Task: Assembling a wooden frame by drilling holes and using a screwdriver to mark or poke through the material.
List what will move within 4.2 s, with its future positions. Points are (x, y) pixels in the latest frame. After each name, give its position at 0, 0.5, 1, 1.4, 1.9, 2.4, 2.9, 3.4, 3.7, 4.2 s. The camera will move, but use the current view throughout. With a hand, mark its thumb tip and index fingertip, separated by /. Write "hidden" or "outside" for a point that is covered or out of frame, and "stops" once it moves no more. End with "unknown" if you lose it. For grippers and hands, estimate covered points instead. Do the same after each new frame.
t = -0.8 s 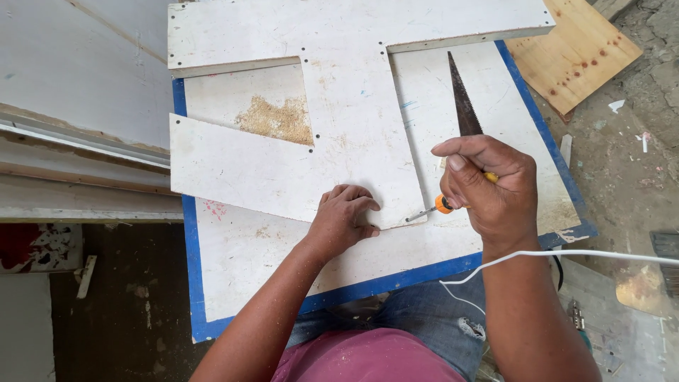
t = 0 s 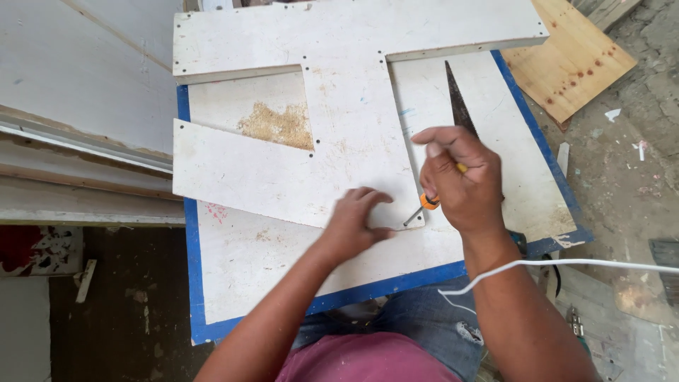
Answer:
orange-handled screwdriver: (431, 198) (446, 189) (445, 188) (447, 191) (450, 203) (456, 197) (462, 198) (561, 186) (578, 206) (572, 202)
left hand: (392, 238)/(392, 202) (470, 223)/(458, 214) (451, 214)/(438, 210) (444, 220)/(444, 216) (456, 207)/(443, 210) (456, 219)/(465, 208) (414, 233)/(409, 194) (418, 220)/(408, 187) (418, 217)/(407, 186) (362, 195)/(365, 166)
right hand: (436, 147)/(414, 139) (425, 187)/(401, 170) (424, 165)/(408, 159) (420, 181)/(398, 178) (449, 141)/(427, 141) (460, 147)/(438, 135) (441, 175)/(452, 158) (545, 184)/(577, 148) (569, 195)/(593, 173) (580, 221)/(608, 224)

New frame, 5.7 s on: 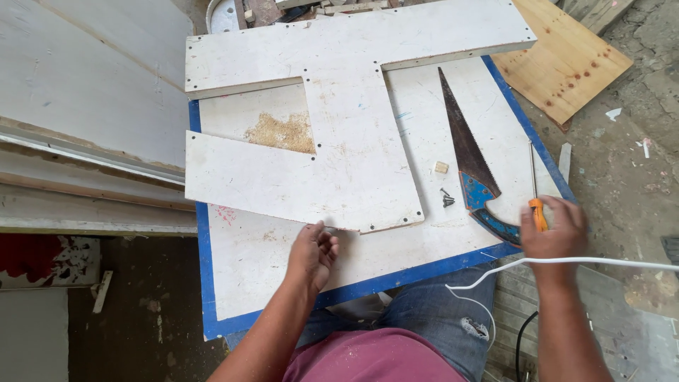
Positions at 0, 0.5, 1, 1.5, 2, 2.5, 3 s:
left hand: (316, 223)/(324, 227) (312, 218)/(323, 226) (310, 205)/(317, 217) (312, 204)/(316, 213) (312, 205)/(314, 214) (364, 250)/(364, 241) (375, 219)/(385, 183)
right hand: (528, 209)/(542, 198) (409, 231)/(406, 200) (395, 216)/(386, 190) (398, 211)/(384, 183) (397, 212)/(383, 183) (408, 215)/(387, 183) (400, 211)/(391, 186)

